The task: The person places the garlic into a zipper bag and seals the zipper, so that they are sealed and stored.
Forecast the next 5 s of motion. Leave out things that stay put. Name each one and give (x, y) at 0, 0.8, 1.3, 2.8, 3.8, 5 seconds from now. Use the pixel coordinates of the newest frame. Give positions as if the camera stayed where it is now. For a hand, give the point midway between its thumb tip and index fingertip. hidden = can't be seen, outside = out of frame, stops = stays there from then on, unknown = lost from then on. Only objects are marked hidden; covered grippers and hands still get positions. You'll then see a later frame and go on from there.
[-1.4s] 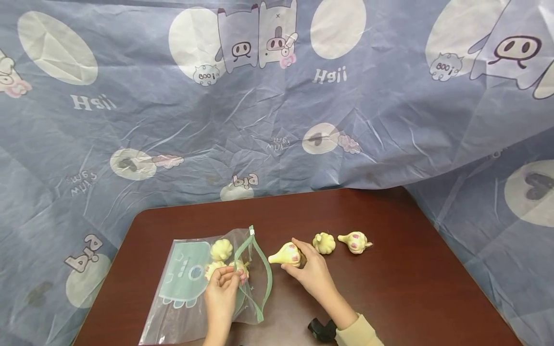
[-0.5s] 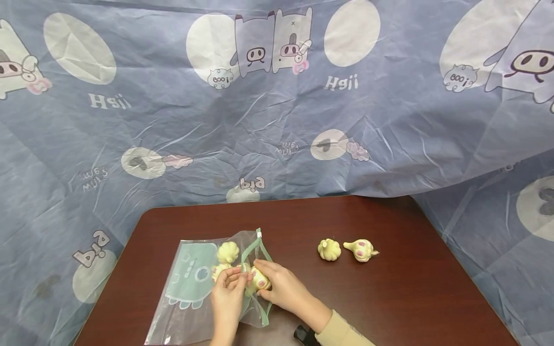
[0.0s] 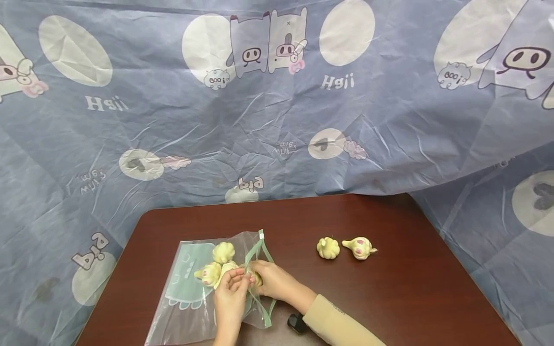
round pale yellow garlic bulb: (327, 248) (327, 248) (327, 248) (328, 247) (311, 248) (257, 280)
right hand: (256, 281) (254, 276) (277, 267) (333, 245) (314, 246) (260, 281)

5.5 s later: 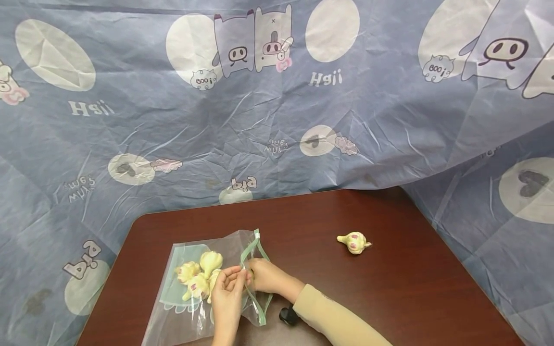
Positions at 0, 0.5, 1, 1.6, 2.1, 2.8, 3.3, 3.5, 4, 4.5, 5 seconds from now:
purple-marked garlic bulb with stem and root: (355, 242) (355, 242) (355, 242) (355, 242) (354, 241) (354, 241) (354, 241) (352, 240) (335, 239) (297, 251) (272, 266)

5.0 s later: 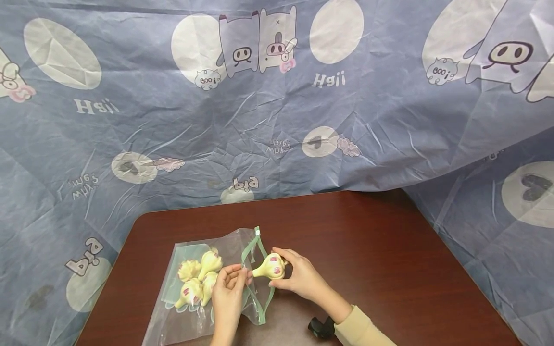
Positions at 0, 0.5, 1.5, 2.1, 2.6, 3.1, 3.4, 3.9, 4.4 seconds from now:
purple-marked garlic bulb with stem and root: (273, 266) (258, 276) (250, 280) (242, 292) stops
left hand: (250, 268) (250, 267) (251, 269) (251, 267) (252, 267) (252, 268) (253, 268) (259, 271) (268, 275)
right hand: (276, 267) (260, 277) (246, 285) (256, 272) (274, 262) (292, 255) (298, 252) (290, 246) (276, 242)

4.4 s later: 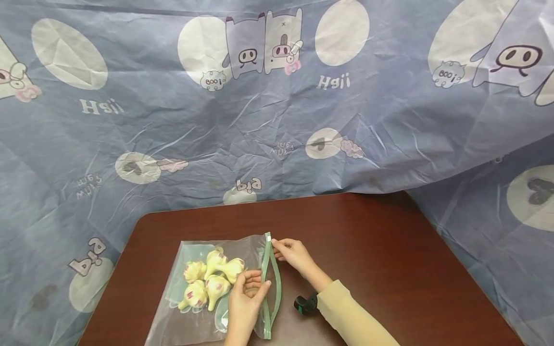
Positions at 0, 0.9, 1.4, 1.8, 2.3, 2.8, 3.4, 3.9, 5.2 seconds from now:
clear zipper bag with green seal: (218, 290) (222, 292) (226, 291) (230, 292) (231, 292) (230, 291) (230, 292) (231, 291) (234, 287)
left hand: (272, 277) (277, 282) (273, 262) (280, 242) (293, 234) (292, 239) (294, 239) (294, 239) (294, 233)
right hand: (279, 244) (279, 244) (284, 245) (290, 246) (291, 247) (291, 248) (294, 241) (294, 243) (296, 293)

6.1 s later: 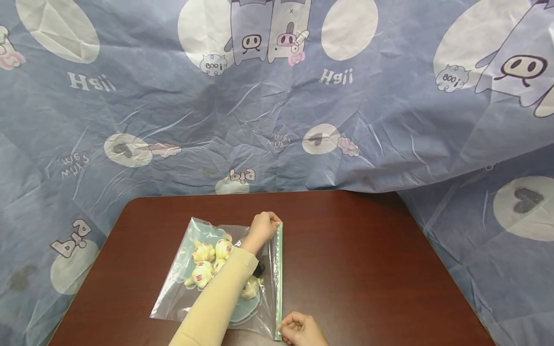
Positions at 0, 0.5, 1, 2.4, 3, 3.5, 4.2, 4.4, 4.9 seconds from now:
clear zipper bag with green seal: (224, 278) (225, 277) (225, 278) (240, 274) (246, 275) (252, 275) (260, 276) stops
purple-marked garlic bulb with long stem: (219, 266) (219, 266) (219, 266) (233, 272) (245, 273) (252, 273) (259, 274) stops
round pale yellow garlic bulb: hidden hidden hidden (251, 258) (262, 257) (268, 257) (274, 256) stops
purple-marked garlic bulb with stem and root: (249, 287) (249, 287) (249, 287) (257, 280) (269, 279) (276, 280) (284, 279) stops
left hand: (286, 224) (288, 225) (285, 220) (187, 259) (195, 268) (200, 269) (207, 271) stops
right hand: (285, 331) (290, 297) (288, 265) (296, 261) (307, 256) (314, 257) (322, 257) stops

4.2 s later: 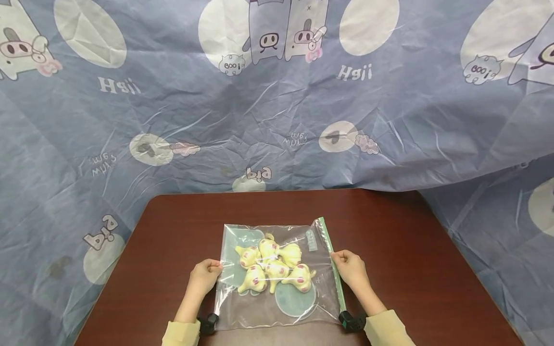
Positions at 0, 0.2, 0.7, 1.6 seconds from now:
left hand: (226, 267) (226, 266) (225, 265) (232, 237)
right hand: (339, 256) (340, 257) (339, 258) (333, 232)

